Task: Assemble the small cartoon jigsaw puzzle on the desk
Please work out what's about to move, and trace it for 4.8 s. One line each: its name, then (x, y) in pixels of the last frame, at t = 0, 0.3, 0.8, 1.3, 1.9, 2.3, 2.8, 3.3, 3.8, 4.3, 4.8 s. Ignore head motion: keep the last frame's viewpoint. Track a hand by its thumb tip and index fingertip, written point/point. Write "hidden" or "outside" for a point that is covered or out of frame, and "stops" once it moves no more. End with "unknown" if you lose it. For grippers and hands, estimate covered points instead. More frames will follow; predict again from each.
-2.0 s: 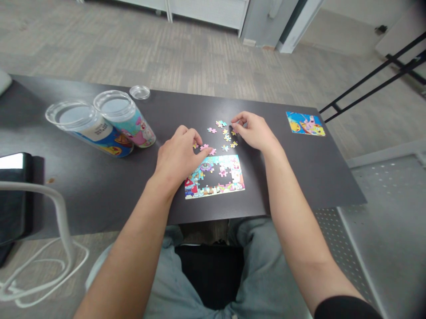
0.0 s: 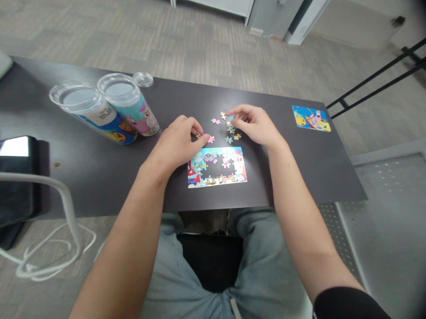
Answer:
turquoise puzzle piece: (230, 118) (213, 150) (202, 173) (204, 171) stops
left hand: (207, 140)/(201, 138) (202, 146)/(202, 140) (199, 161)/(205, 140) (202, 162)/(205, 139) (207, 161)/(205, 140) (198, 146)/(200, 137) (199, 140)/(199, 134) stops
right hand: (231, 125)/(226, 119) (209, 161)/(215, 151) (200, 184)/(206, 176) (203, 179)/(206, 171) (208, 155)/(216, 152) (234, 118)/(242, 120) (226, 133)/(225, 131) (239, 127)/(240, 124) (231, 128)/(226, 125) (228, 132)/(233, 127) (224, 129)/(229, 122)

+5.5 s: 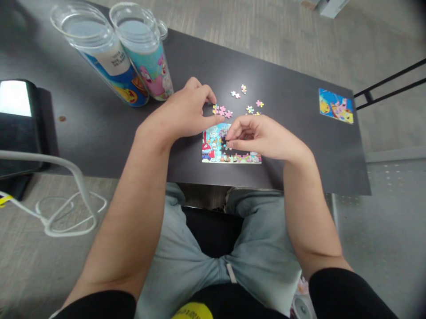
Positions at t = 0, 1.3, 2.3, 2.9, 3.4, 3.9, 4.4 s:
yellow puzzle piece with pink edge: (216, 109) (216, 109) (225, 112) (233, 123) (234, 137) (234, 142) (234, 138)
left hand: (217, 122)/(214, 107) (214, 119)/(215, 108) (225, 113)/(218, 106) (226, 119)/(220, 112) (225, 124)/(219, 116) (221, 123)/(219, 117) (231, 146)/(235, 133)
right hand: (221, 154)/(230, 143) (253, 94)/(262, 98) (229, 110)/(232, 103) (229, 132)/(232, 124) (229, 146)/(237, 138) (229, 149)/(236, 141) (236, 144)/(246, 135)

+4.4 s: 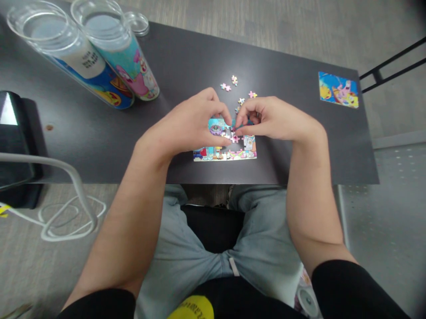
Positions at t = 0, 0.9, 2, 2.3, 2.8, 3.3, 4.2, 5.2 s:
pink puzzle piece: (219, 109) (219, 109) (219, 109) (219, 109) (219, 109) (219, 110) (235, 126) (240, 144)
left hand: (224, 143)/(228, 128) (228, 140)/(228, 136) (225, 140)/(225, 139) (221, 126)/(221, 128) (202, 108)/(202, 107) (202, 111)/(202, 110) (229, 130)/(223, 125) (236, 124)/(230, 122)
right hand: (229, 140)/(239, 130) (232, 142)/(238, 131) (230, 134)/(240, 125) (242, 95)/(250, 93) (218, 104)/(221, 98) (216, 118)/(225, 110) (233, 132)/(238, 123) (238, 154)/(241, 142)

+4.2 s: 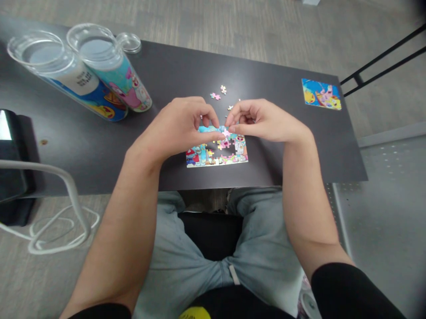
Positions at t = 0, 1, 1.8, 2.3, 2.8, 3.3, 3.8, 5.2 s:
pink puzzle piece: (226, 132) (232, 149) stops
pale green and yellow puzzle piece: (230, 107) (230, 107) (230, 107) (230, 107) (230, 107) (230, 107) (231, 110) (218, 132)
left hand: (220, 136)/(215, 132) (227, 131)/(221, 129) (225, 132)/(218, 130) (226, 131)/(218, 130) (224, 130)/(219, 129) (208, 122)/(206, 125) (205, 114)/(200, 116) (198, 116)/(195, 118)
right hand: (224, 139)/(228, 129) (231, 158)/(233, 147) (226, 160)/(236, 149) (227, 157)/(238, 147) (226, 156)/(238, 144) (243, 110)/(248, 104) (232, 116)/(231, 112) (212, 138)/(223, 129)

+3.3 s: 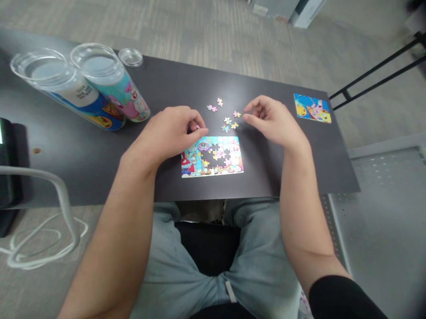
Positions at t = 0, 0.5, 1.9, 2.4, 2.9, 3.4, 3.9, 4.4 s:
pale green and yellow puzzle piece: (228, 121) (227, 122) (214, 144) (205, 155) (209, 154) stops
left hand: (205, 133)/(202, 135) (202, 125)/(197, 127) (195, 127)/(193, 129) (196, 128)/(191, 130) (196, 128)/(193, 131) (202, 130)/(197, 131) (201, 133)/(198, 130) (199, 135)/(198, 132)
right hand: (239, 122)/(244, 116) (229, 127)/(228, 123) (208, 149)/(219, 140) (205, 162)/(210, 153) (205, 161)/(215, 148) (205, 161)/(214, 147) (206, 160)/(212, 145) (238, 113)/(245, 111)

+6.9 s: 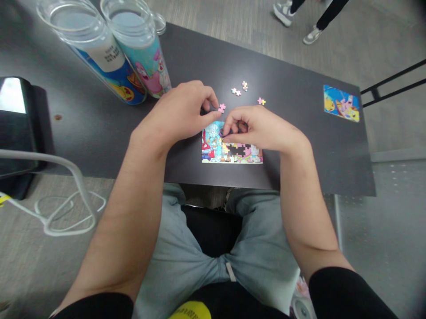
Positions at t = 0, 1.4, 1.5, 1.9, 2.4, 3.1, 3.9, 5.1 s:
pink and yellow puzzle piece: (262, 101) (256, 103) (258, 99) (250, 116) (238, 140) (237, 147) stops
left hand: (218, 117)/(219, 113) (215, 118)/(214, 109) (216, 117)/(214, 109) (216, 118)/(216, 110) (219, 125)/(220, 111) (225, 127)/(226, 111) (224, 125)/(224, 108) (217, 121)/(219, 110)
right hand: (219, 147)/(226, 138) (252, 109)/(259, 102) (251, 108)/(255, 101) (241, 119)/(254, 112) (232, 148)/(242, 141) (232, 156)/(240, 145) (233, 155)/(243, 146) (236, 133)/(246, 126)

